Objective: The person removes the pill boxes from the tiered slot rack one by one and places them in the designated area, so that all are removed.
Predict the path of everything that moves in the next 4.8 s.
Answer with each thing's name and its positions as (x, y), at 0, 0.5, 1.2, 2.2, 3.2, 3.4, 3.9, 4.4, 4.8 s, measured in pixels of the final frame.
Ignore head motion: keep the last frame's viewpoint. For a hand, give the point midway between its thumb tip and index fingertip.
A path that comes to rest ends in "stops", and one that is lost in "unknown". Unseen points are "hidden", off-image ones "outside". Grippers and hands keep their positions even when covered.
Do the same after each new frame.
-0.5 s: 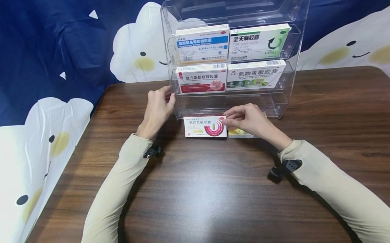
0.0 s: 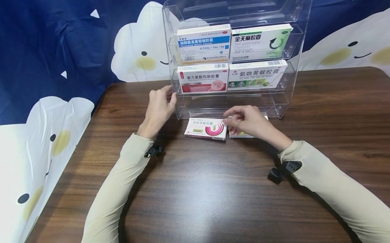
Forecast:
white pill box with green cartoon strip: (257, 75) (257, 75) (257, 75) (257, 75) (257, 75) (256, 75) (258, 72) (263, 65) (268, 49)
right hand: (228, 120) (218, 139) (222, 135) (255, 87) (285, 70) (285, 70) (289, 63) (297, 50) (302, 48)

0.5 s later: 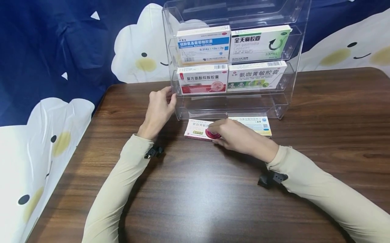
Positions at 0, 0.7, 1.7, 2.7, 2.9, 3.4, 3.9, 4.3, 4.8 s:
white pill box with green cartoon strip: (256, 76) (256, 76) (256, 76) (256, 76) (256, 76) (257, 73) (262, 65) (267, 50) (275, 54)
right hand: (218, 139) (221, 135) (254, 88) (284, 71) (284, 71) (288, 64) (297, 51) (301, 49) (311, 52)

